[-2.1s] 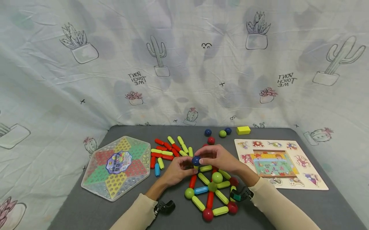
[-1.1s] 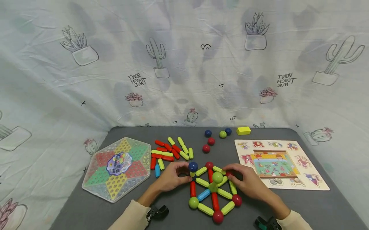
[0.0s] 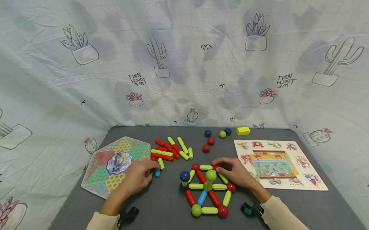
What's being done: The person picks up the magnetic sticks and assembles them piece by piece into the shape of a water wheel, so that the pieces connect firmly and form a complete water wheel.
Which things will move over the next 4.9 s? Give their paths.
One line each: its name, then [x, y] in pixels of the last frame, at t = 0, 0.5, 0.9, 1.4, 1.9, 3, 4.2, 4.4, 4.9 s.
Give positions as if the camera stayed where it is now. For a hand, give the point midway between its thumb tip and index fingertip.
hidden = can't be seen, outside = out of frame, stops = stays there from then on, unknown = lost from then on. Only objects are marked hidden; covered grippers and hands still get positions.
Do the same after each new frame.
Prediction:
light blue magnetic stick: [157, 172] [167, 168] [172, 163] [196, 162] [196, 162] [195, 161] [195, 165] stops
red magnetic ball: [206, 148] [206, 148] [206, 148] [206, 148] [206, 148] [200, 151] [196, 158] stops
red magnetic stick: [153, 159] [153, 159] [153, 159] [153, 159] [153, 159] [153, 159] [153, 159] [153, 159] [161, 165]
left hand: [155, 172] [166, 171] [172, 165] [194, 165] [195, 166] [195, 166] [168, 161] [160, 162] [165, 169]
right hand: [213, 168] [213, 169] [213, 169] [213, 169] [210, 153] [198, 151] [215, 163] stops

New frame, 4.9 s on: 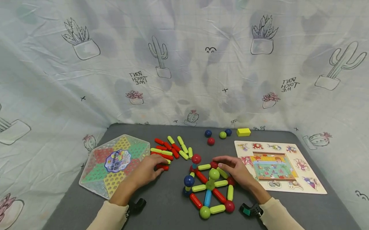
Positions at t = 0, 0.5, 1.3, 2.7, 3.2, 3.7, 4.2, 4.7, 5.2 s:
dark blue magnetic ball: [189, 181] [189, 181] [189, 181] [212, 199] stops
light blue magnetic stick: [195, 165] [195, 165] hidden [190, 186] [186, 190] stops
red magnetic ball: [196, 158] [196, 158] [196, 158] [190, 179] [186, 184] stops
red magnetic stick: [164, 167] [180, 165] [192, 169] [200, 188] [199, 191] stops
lime green magnetic stick: [168, 162] [168, 162] [168, 162] [168, 162] [168, 162] [171, 161] [194, 172] [198, 176] [198, 177]
left hand: [164, 169] [180, 164] [189, 166] [183, 187] [164, 161] [171, 163] [193, 168] [196, 172] [186, 195]
right hand: [215, 164] [216, 164] [215, 165] [218, 176] [211, 173] [211, 173] [211, 174] [211, 174] [213, 171]

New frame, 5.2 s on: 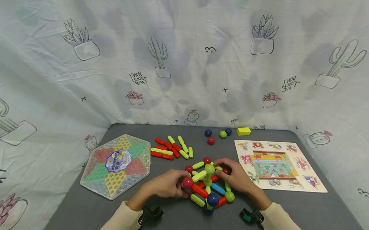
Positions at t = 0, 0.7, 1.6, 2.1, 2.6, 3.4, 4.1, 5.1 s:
dark blue magnetic ball: [213, 199] [202, 188] [194, 164] [196, 160] [196, 160] [196, 160] [196, 160] [198, 156]
red magnetic ball: [187, 183] [192, 163] [211, 150] [219, 158] [219, 158] [219, 158] [219, 158] [222, 161]
red magnetic stick: [200, 191] [197, 175] [202, 157] [208, 159] stops
lime green magnetic stick: [199, 176] [204, 165] [215, 160] [216, 168] stops
lime green magnetic stick: [184, 154] [184, 154] [184, 154] [184, 154] [184, 156] [198, 168] [203, 169] [203, 166]
left hand: [187, 194] [193, 199] [189, 174] [184, 159] [184, 156] [197, 167] [204, 169] [190, 179]
right hand: [214, 170] [220, 164] [223, 169] [219, 169] [215, 170] [215, 172] stops

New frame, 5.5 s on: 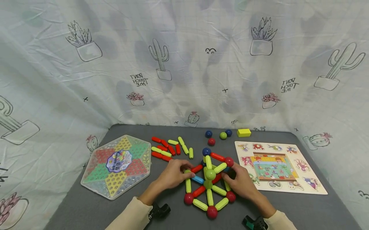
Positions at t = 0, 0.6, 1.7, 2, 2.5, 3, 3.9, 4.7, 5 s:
magnetic stick water wheel assembly: [209, 184] [207, 187] [206, 188] [206, 188] [204, 192] stops
dark blue magnetic ball: [206, 152] [208, 155] [208, 155] [208, 155] [216, 164] stops
red magnetic ball: [229, 162] [229, 169] [229, 169] [229, 169] [231, 187] [233, 190] stops
red magnetic stick: [218, 157] [219, 162] [219, 162] [219, 162] [223, 175] [226, 177] stops
lime green magnetic stick: [220, 168] [219, 174] [219, 174] [219, 174] [218, 186] stops
lime green magnetic stick: [208, 162] [208, 166] [208, 166] [208, 166] [210, 173] stops
red magnetic stick: [167, 158] [167, 159] [185, 166] [186, 167] [192, 166] [193, 165] [194, 165] [194, 168] [194, 168]
red magnetic ball: [212, 142] [212, 142] [212, 142] [212, 142] [212, 142] [212, 142] [203, 151] [196, 160] [197, 161]
left hand: [192, 174] [168, 161] [188, 169] [189, 171] [191, 173] [193, 171] stops
right hand: [221, 172] [224, 179] [225, 179] [225, 179] [228, 188] [217, 147] [203, 150] [197, 156] [208, 157]

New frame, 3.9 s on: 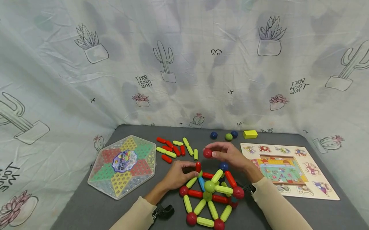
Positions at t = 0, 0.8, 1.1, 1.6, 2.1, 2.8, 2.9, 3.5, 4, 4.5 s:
dark blue magnetic ball: [224, 167] [224, 167] [224, 167] [225, 167] [233, 172] stops
light blue magnetic stick: [234, 199] [234, 199] [234, 199] [235, 201] [238, 207] stops
red magnetic ball: [238, 192] [238, 192] [238, 192] [239, 193] [242, 201] stops
red magnetic stick: [231, 179] [231, 179] [231, 179] [231, 179] [237, 186] stops
red magnetic stick: [198, 167] [199, 170] [199, 170] [201, 168] [208, 168] [208, 168] [208, 168] hidden hidden hidden
red magnetic ball: [208, 153] [201, 162] [201, 163] [202, 161] [210, 161] stops
red magnetic stick: [167, 158] [167, 158] [167, 158] [167, 158] [170, 158] [173, 158] [180, 157] [212, 175] [212, 174] [211, 171]
left hand: [199, 173] [199, 174] [199, 174] [197, 171] [171, 158] [174, 161] [181, 160] [212, 173] [212, 172] [209, 170]
right hand: [208, 152] [202, 158] [213, 159] [221, 177] [228, 184] stops

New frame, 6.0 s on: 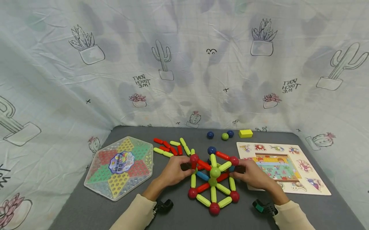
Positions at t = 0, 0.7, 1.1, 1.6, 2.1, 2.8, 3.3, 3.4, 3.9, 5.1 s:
lime green magnetic stick: [168, 154] [168, 154] [168, 154] [168, 154] [169, 157] [187, 146] [201, 153] [202, 156] [204, 155] [205, 153]
left hand: [194, 171] [194, 170] [189, 166] [167, 154] [170, 158] [186, 143] [202, 150] [203, 152] [205, 151] [193, 168]

